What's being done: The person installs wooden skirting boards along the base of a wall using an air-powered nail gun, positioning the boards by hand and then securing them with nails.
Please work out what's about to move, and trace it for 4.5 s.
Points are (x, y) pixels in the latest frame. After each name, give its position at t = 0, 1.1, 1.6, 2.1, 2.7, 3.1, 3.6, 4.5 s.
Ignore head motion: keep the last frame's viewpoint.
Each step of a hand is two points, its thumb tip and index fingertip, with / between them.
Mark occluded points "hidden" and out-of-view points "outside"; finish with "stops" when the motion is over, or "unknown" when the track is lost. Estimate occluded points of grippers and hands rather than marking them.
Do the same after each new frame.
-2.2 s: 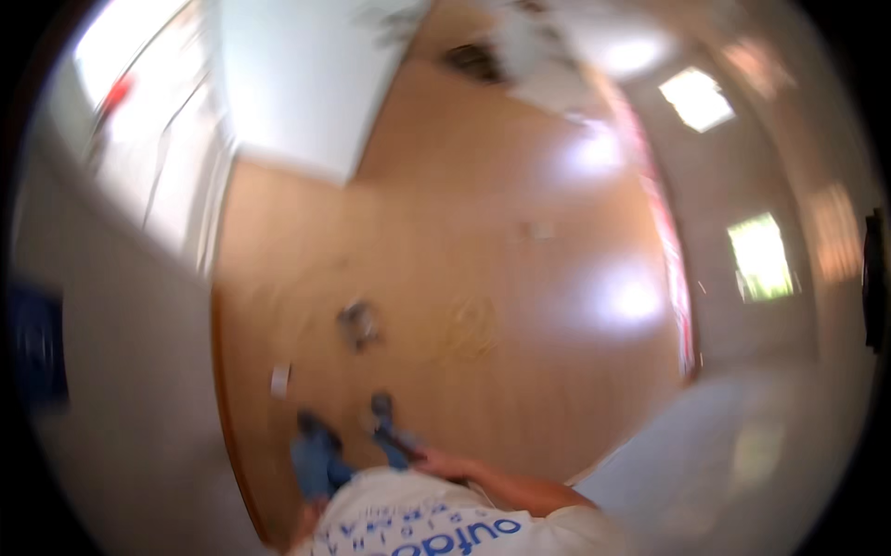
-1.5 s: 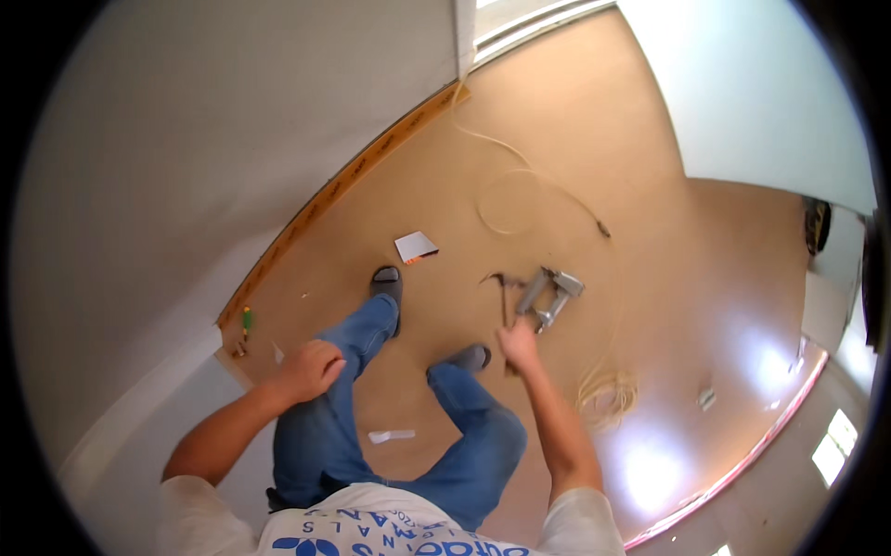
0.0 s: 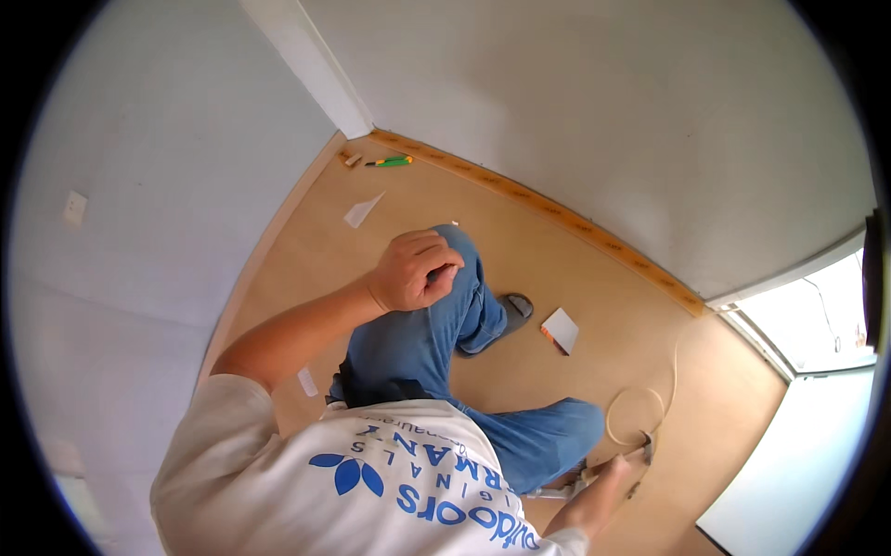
long wooden skirting board: (548, 207) (548, 207) (581, 263) (588, 260) (577, 270) (573, 256) (568, 244) (588, 265)
left hand: (452, 265)/(455, 267) (539, 275)/(539, 267) (542, 255)/(547, 237) (544, 231)/(545, 224) (539, 253)/(550, 252) (569, 262)/(571, 259) (556, 245)/(558, 240) (549, 234)/(550, 227)
right hand: (618, 452)/(618, 453) (599, 446)/(604, 440) (592, 450)/(598, 445) (592, 448)/(599, 443) (594, 445)/(600, 439) (598, 460)/(602, 459) (591, 461)/(596, 458) (589, 456)/(595, 450)

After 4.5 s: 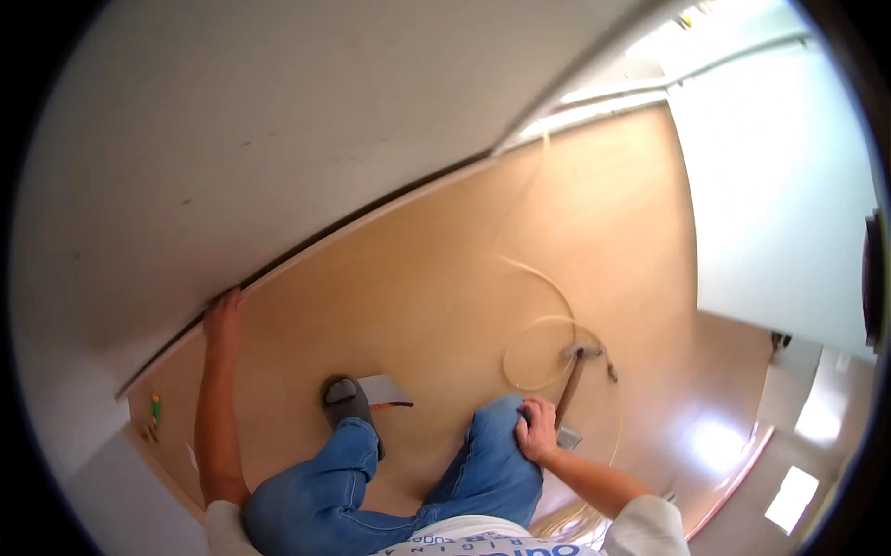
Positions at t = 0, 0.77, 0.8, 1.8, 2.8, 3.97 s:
silver pneumatic nail gun: (568, 439) (568, 439) (568, 439) (568, 439) (559, 433) (623, 367)
long wooden skirting board: (306, 250) (318, 237) (320, 234) (286, 271) (286, 271) (281, 285)
left hand: (242, 300)/(235, 289) (306, 257)/(311, 253) (306, 257)/(311, 253) (273, 385)/(268, 368) (273, 464)/(266, 451) (265, 362)/(242, 336)
right hand: (524, 420)/(524, 407) (521, 424)/(522, 412) (521, 424)/(522, 411) (519, 410)/(520, 400) (553, 443)/(558, 440) (638, 380)/(651, 361)

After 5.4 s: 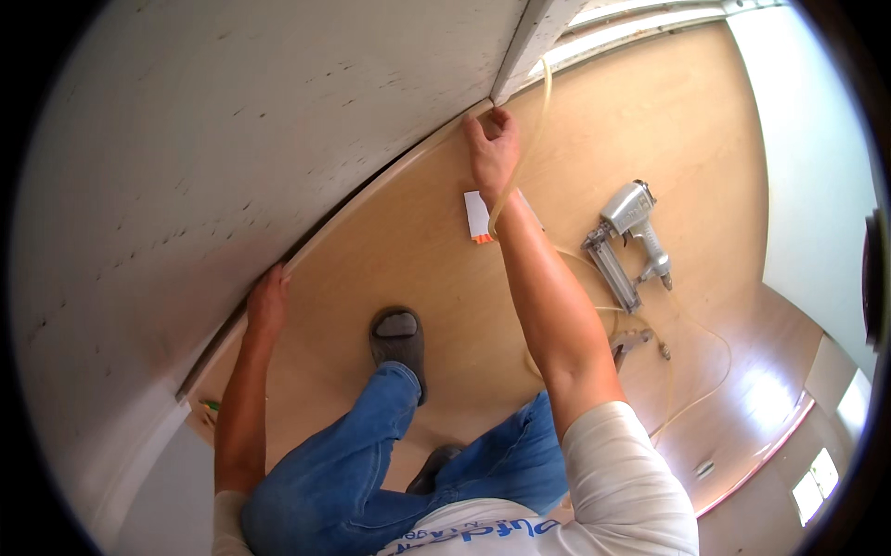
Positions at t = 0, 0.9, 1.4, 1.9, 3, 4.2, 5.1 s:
silver pneumatic nail gun: (628, 236) (628, 236) (628, 236) (628, 236) (628, 236) (541, 194) (514, 177)
long wooden skirting board: (320, 236) (321, 226) (323, 223) (392, 163) (401, 169) (414, 168) (405, 173)
left hand: (285, 277)/(279, 264) (244, 309)/(256, 304) (332, 275)/(331, 264) (422, 198)/(427, 192) (419, 220)/(419, 218) stops
right hand: (466, 115)/(492, 110) (452, 120)/(464, 129) (452, 122)/(462, 130) (443, 125)/(454, 137) (506, 164)/(521, 139) (556, 214)/(537, 173) (525, 193)/(504, 165)

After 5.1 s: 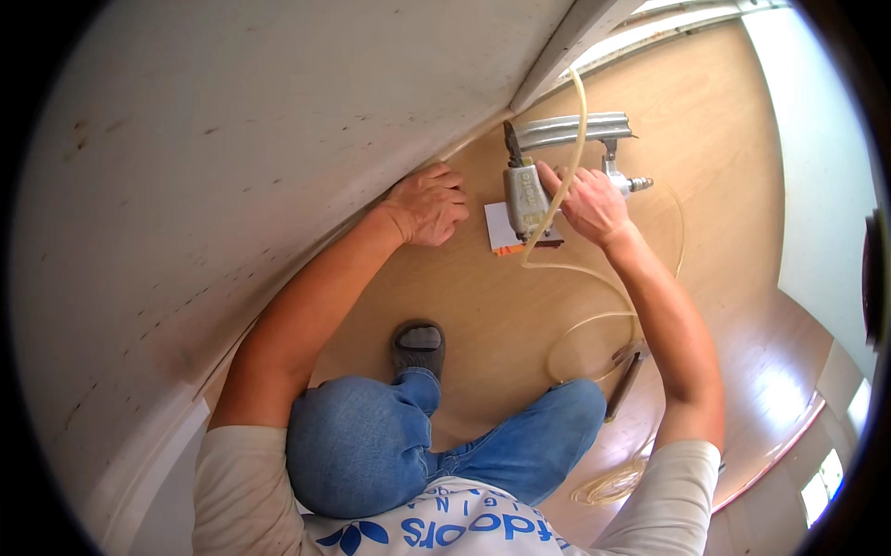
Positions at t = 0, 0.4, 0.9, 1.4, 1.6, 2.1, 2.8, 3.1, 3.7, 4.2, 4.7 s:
silver pneumatic nail gun: (550, 174) (550, 173) (552, 172) (601, 219) (615, 216) stops
long wooden skirting board: (432, 164) (433, 161) (429, 163) (426, 163) (427, 157) (345, 226) (321, 247) (330, 245) stops
left hand: (451, 223)/(448, 222) (450, 223)/(447, 222) (448, 220)/(445, 219) (449, 218)/(448, 217) (448, 212)/(449, 212) (357, 307)/(360, 298) (280, 327)/(265, 307) (278, 318)/(271, 303) (269, 317)/(263, 305) (285, 308)/(278, 295) (293, 298)/(286, 284)
right hand: (561, 192)/(540, 162) (565, 190)/(541, 164) (565, 187)/(539, 159) (610, 236)/(596, 206) (620, 236)/(611, 199) (505, 137)/(515, 132) (499, 223)/(514, 188) (504, 223)/(520, 188) unknown

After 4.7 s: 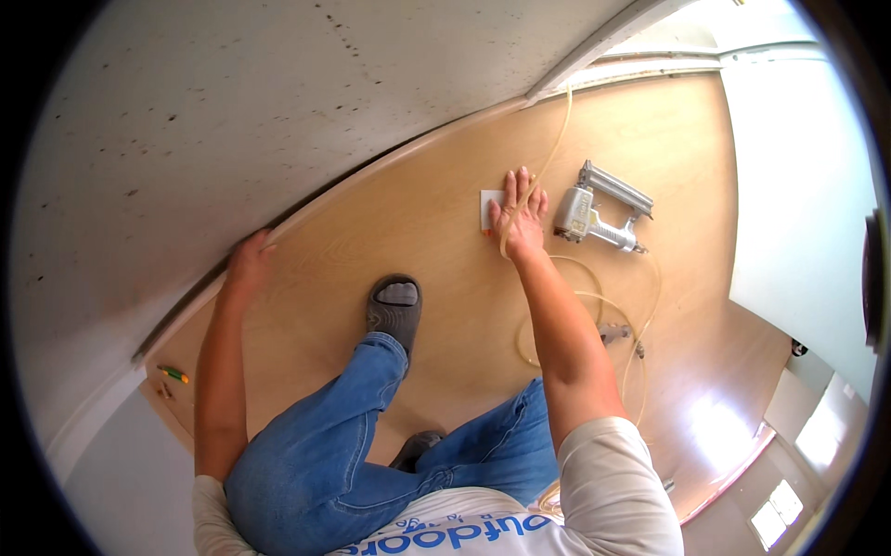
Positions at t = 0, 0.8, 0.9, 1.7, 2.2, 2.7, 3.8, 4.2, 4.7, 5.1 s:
long wooden skirting board: (317, 202) (321, 210) (320, 211) (319, 218) (325, 218) (336, 214) (316, 217) stops
white card with orange and dark edge: (491, 208) (491, 208) (491, 208) (491, 208) (491, 208) (491, 208) (576, 230) (454, 329) (413, 344) (403, 291)
left hand: (270, 246)/(264, 231) (277, 250)/(270, 237) (277, 250)/(270, 237) (278, 256)/(272, 244) (290, 250)/(283, 238) (286, 243)/(288, 240) (339, 252)/(337, 227) (450, 308)/(452, 281) (382, 261)/(394, 280) (357, 261)/(369, 256)

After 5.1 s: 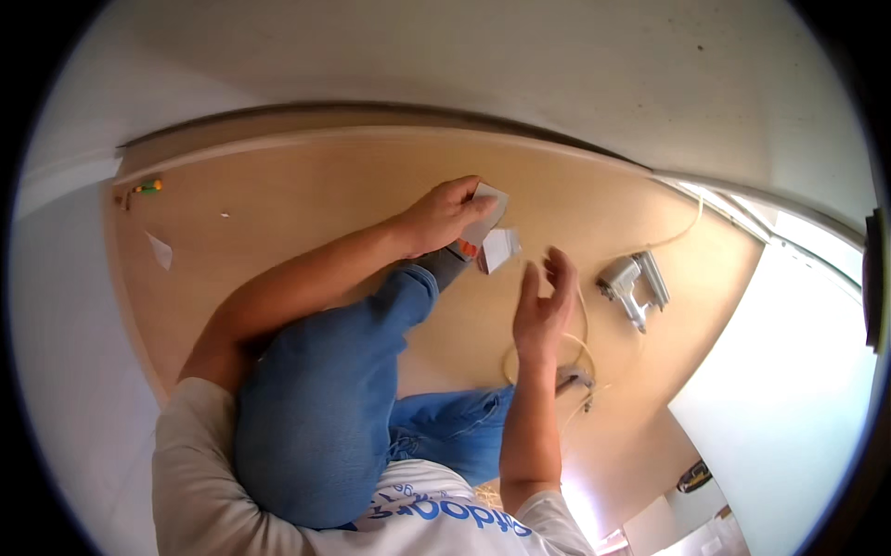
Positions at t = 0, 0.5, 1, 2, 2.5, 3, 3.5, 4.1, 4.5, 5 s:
white card with orange and dark edge: (500, 249) hidden hidden (522, 239) (511, 246) (500, 234) (505, 248) (503, 241) (507, 239) (502, 254)
small white and orange card piece: (483, 217) (515, 229) (514, 239) (478, 217) hidden hidden hidden hidden hidden hidden
left hand: (492, 199)/(498, 201) (499, 245)/(517, 216) (504, 235)/(500, 238) (476, 217)/(481, 211) (494, 239)/(511, 223) (491, 236)/(496, 210) (494, 243)/(508, 226) (499, 229)/(504, 223) (494, 235)/(500, 224) (492, 245)/(510, 235)
right hand: (531, 266)/(553, 250) (513, 248)/(525, 226) (508, 247)/(510, 239) (537, 248)/(535, 242) (536, 239)/(535, 220) (498, 245)/(512, 220) (499, 258)/(492, 248) (504, 245)/(514, 225) (499, 248)/(503, 238) (515, 271)/(497, 256)

